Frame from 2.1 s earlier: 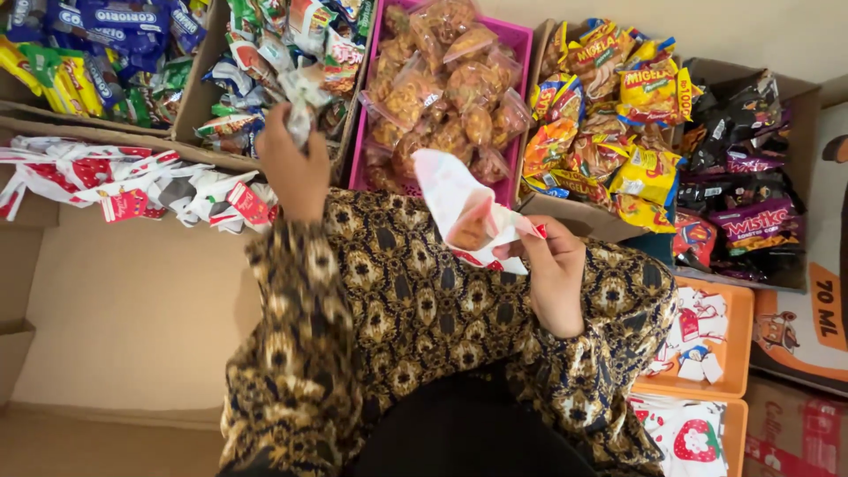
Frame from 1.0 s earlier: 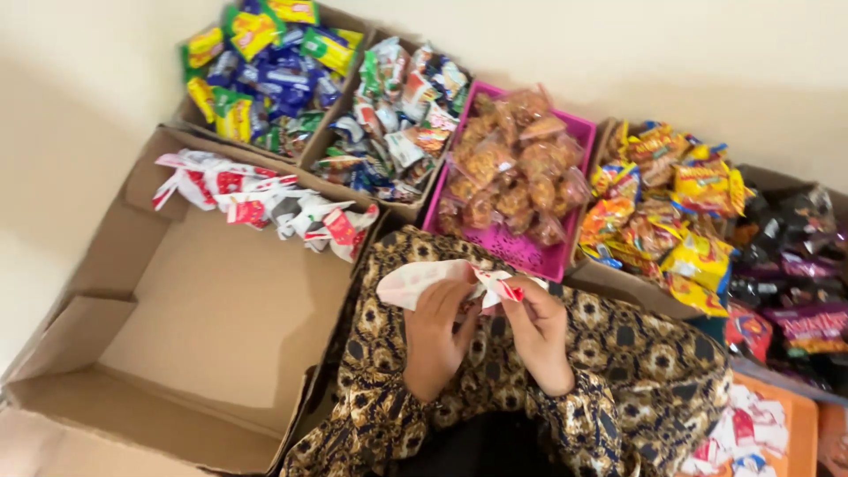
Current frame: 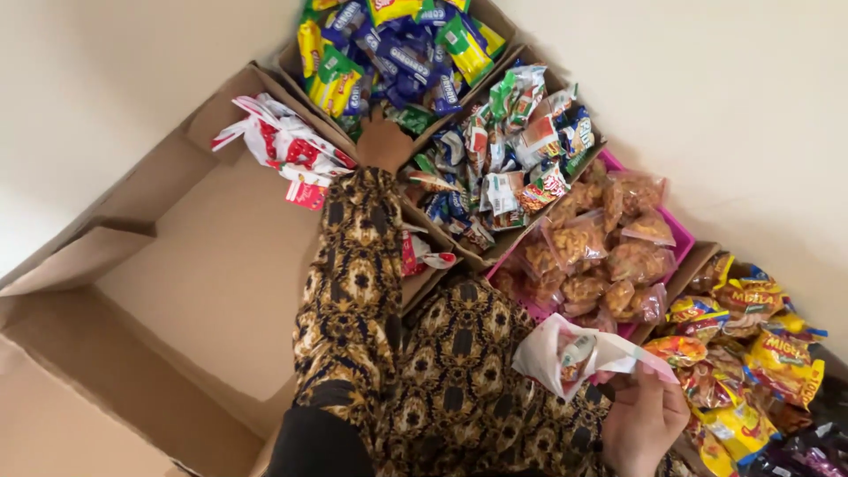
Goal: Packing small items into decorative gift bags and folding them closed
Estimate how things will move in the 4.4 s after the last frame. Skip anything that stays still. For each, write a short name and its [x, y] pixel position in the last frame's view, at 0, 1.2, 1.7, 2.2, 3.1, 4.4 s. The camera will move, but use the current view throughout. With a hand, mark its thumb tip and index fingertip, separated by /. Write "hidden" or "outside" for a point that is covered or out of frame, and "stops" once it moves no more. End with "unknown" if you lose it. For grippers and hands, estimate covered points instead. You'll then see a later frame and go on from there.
white strawberry-print gift bag: [583, 355] [573, 349] [580, 362] [610, 411] outside outside
small white-green snack packet: [575, 355] hidden hidden [601, 421] hidden outside
blue cookie packet: hidden [410, 79] [400, 109] [502, 373] hidden outside
left hand: [404, 140]/[397, 151] [406, 120]/[398, 84] [411, 133]/[409, 130] [468, 388]/[468, 381] outside outside
right hand: [647, 363]/[637, 364] [635, 362]/[632, 354] [643, 381]/[634, 373] [664, 448]/[654, 435] outside outside

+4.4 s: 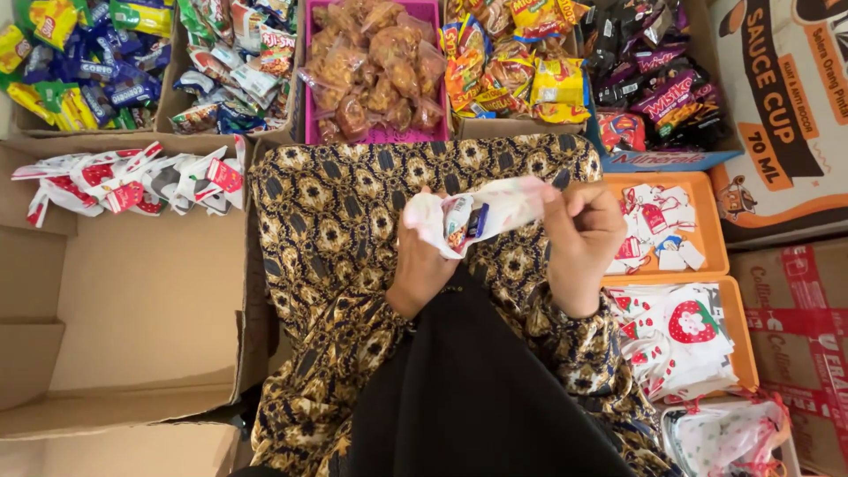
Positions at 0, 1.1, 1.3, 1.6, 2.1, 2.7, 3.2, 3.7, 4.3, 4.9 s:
white strawberry-print gift bag: [474, 216] [534, 250] [552, 251] [532, 240] [541, 252] [554, 258] [550, 255] [561, 254] stops
left hand: [470, 241]/[446, 199] [534, 221]/[532, 220] [547, 218]/[541, 212] [528, 180]/[523, 182] [550, 234]/[545, 226] [573, 212]/[568, 218] [570, 232]/[563, 214] [559, 233]/[537, 248] stops
right hand: [552, 188]/[565, 216] [565, 221]/[561, 216] [576, 229]/[569, 229] [557, 227]/[551, 232] [589, 226]/[578, 234] [598, 224]/[586, 234] [587, 230]/[571, 242] [613, 234]/[618, 230] [602, 247]/[601, 249] [692, 220]/[683, 222]

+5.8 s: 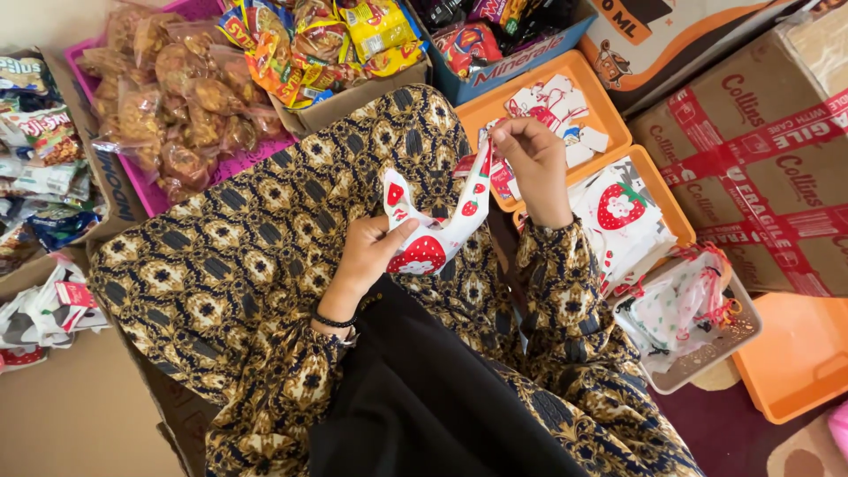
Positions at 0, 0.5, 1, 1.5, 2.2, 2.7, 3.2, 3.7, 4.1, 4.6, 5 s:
white strawberry-print gift bag: [427, 244] [426, 243] [423, 245] [433, 239] [410, 231] [411, 231] [408, 235] [426, 231] [414, 252] [402, 237] [398, 237]
red gift tag: [477, 159] [473, 165] [491, 183] [460, 190] [471, 223] hidden hidden hidden hidden hidden hidden
left hand: [429, 218]/[405, 256] [427, 215]/[403, 252] [419, 217]/[400, 252] [443, 230]/[449, 205] [414, 207]/[413, 220] [427, 211]/[429, 212] [406, 234]/[411, 200] [427, 241]/[434, 242] [411, 223]/[420, 229] [401, 215]/[415, 205] [388, 210]/[398, 200]
right hand: [495, 131]/[494, 137] [491, 169]/[494, 176] [492, 196]/[486, 191] [466, 208]/[454, 183] [465, 217]/[450, 207] [436, 226]/[434, 198] [453, 196]/[452, 186] [417, 228]/[413, 197] [439, 207]/[427, 180] [430, 221]/[416, 217] [431, 218]/[416, 219]

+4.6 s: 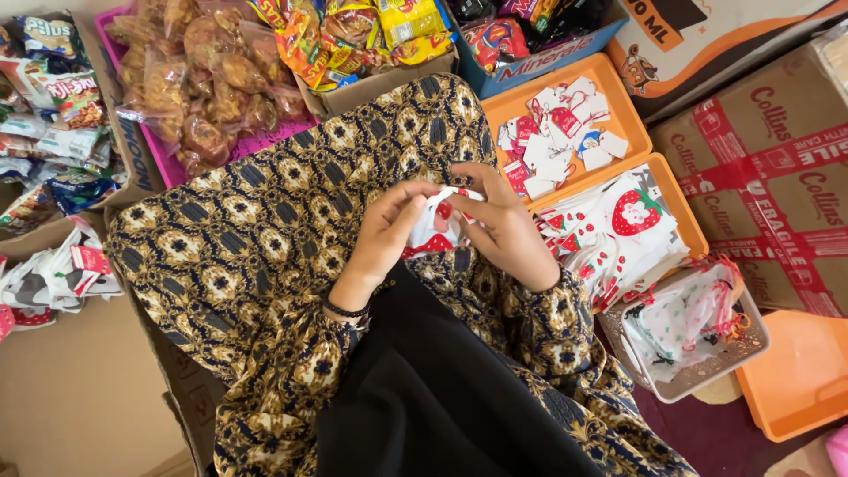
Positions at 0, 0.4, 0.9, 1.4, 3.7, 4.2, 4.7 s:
white strawberry-print gift bag: [435, 225] [430, 226] [422, 207] [411, 201] outside outside outside
left hand: [427, 205]/[441, 197] [413, 200]/[423, 191] [381, 191]/[388, 182] [345, 185]/[360, 180] outside [93, 246]/[48, 245] [194, 189]/[195, 188]
right hand: [457, 214]/[443, 208] [458, 210]/[443, 211] [492, 200]/[478, 208] [500, 201]/[488, 220] unknown

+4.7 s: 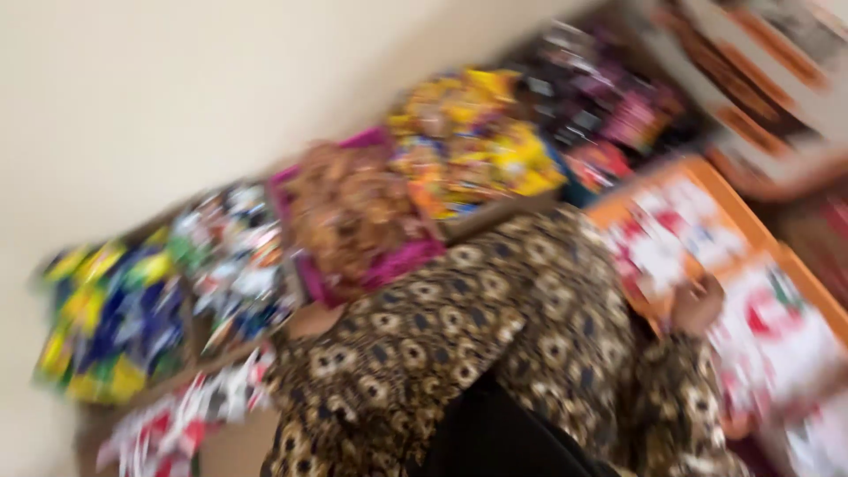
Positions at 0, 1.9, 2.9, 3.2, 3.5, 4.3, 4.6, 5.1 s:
white strawberry-print gift bag: [771, 322] [624, 241] [428, 320] [431, 342] [386, 343] [353, 354] [355, 326] [369, 337]
clear pouch of fried snacks: hidden hidden hidden hidden hidden [372, 286] [413, 323] [400, 322]
left hand: [340, 314]/[338, 311] [432, 363]/[420, 336] [398, 341]/[401, 327] [390, 342]/[398, 313] [376, 356]/[356, 329] [327, 358]/[311, 337] [355, 340]/[336, 324] [372, 362]/[344, 321]

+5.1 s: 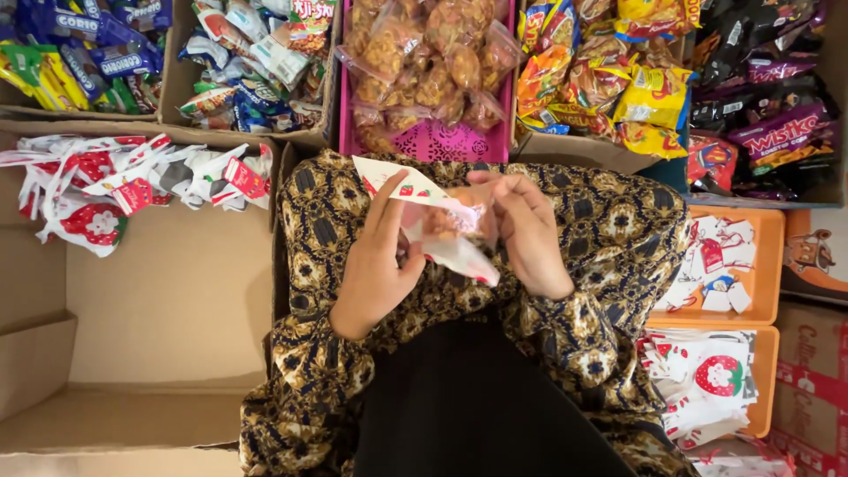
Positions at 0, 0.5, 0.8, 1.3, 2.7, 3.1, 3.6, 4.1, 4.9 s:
white strawberry-print gift bag: [424, 216] [418, 209] [426, 209] [438, 224] [468, 184] [461, 167] [419, 209] [368, 201] [350, 113]
clear pouch of fried snacks: [460, 219] hidden hidden hidden [452, 186] [441, 169] hidden hidden hidden
small orange-green snack packet: [208, 102] [208, 102] [208, 102] [208, 102] [228, 100] [359, 176] [413, 218] [373, 193] [357, 120]
left hand: [414, 245]/[412, 184] [423, 256]/[434, 173] [418, 253]/[437, 171] [423, 249]/[445, 171] [213, 112]/[208, 105] [309, 184]/[305, 163] [417, 226]/[415, 197] [398, 228]/[370, 204] [133, 48]/[127, 57]
right hand: [496, 187]/[489, 199] [436, 253]/[425, 243] [431, 268]/[422, 224] [466, 234]/[493, 184] [535, 147]/[510, 150] [513, 147]/[487, 152] [462, 186]/[440, 197] [441, 175]/[420, 174] [412, 76]/[400, 91]

